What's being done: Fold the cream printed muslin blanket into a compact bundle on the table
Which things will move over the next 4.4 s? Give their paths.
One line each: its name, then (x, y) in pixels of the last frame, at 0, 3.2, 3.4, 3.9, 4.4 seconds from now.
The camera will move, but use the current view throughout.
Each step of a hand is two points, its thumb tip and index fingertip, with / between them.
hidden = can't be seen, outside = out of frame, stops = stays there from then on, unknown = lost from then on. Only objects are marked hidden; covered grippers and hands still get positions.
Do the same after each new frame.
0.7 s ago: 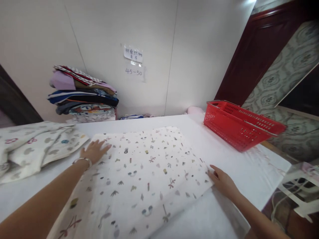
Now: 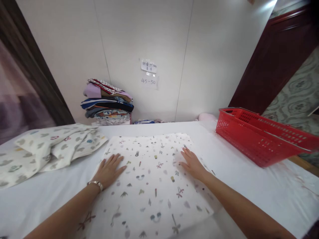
cream printed muslin blanket: (148, 176) (170, 120) (166, 168) (170, 175) (165, 175)
left hand: (124, 167)/(123, 157) (49, 159)/(59, 152) (88, 227)/(88, 226) outside (140, 236)/(142, 229)
right hand: (181, 162)/(180, 152) (243, 129)/(234, 131) (232, 181)/(228, 179) (239, 198)/(231, 192) (208, 214)/(201, 208)

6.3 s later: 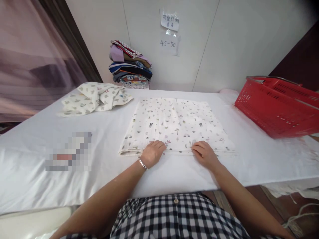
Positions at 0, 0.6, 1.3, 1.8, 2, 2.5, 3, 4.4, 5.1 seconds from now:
left hand: (162, 149)/(165, 151) (166, 151)/(165, 150) (163, 150)/(162, 152) (164, 154)/(164, 152) (164, 155)/(166, 148) (159, 146)/(162, 145) (159, 146)/(161, 148) (158, 146)/(160, 148) (157, 155)/(160, 156)
right hand: (194, 151)/(191, 149) (195, 148)/(192, 149) (195, 151)/(194, 153) (196, 153)/(192, 152) (196, 149)/(194, 151) (198, 147)/(195, 147) (193, 153)/(191, 152) (197, 148)/(191, 147) (198, 157)/(190, 155)

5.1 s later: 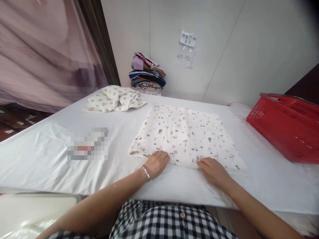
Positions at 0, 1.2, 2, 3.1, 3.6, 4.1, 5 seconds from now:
cream printed muslin blanket: (185, 136) (190, 139) (190, 140) (189, 141) stops
left hand: (166, 160)/(168, 161) (132, 155)/(134, 149) (129, 150)/(133, 147) (141, 156)/(146, 153) (140, 152)/(142, 153) (128, 152)/(130, 149) (126, 157)/(128, 154)
right hand: (207, 167)/(198, 164) (175, 161)/(172, 158) (175, 162)/(171, 159) (176, 164)/(169, 161) stops

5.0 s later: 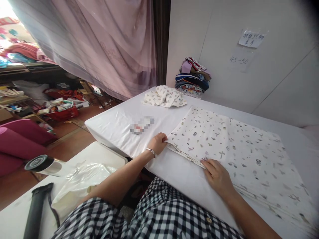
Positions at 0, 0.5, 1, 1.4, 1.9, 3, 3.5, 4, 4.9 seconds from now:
left hand: (165, 143)/(167, 141) (164, 144)/(167, 142) (163, 144)/(166, 143) (163, 145)/(167, 146) (162, 146)/(164, 144) (173, 148)/(173, 151) (169, 148)/(172, 149) (170, 151)/(171, 152) (166, 145)/(174, 145)

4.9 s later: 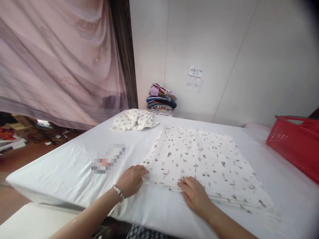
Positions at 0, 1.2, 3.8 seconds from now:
cream printed muslin blanket: (197, 161) (188, 153) (190, 153)
right hand: (186, 190)/(179, 188) (285, 209)/(279, 205) (268, 197)/(275, 200)

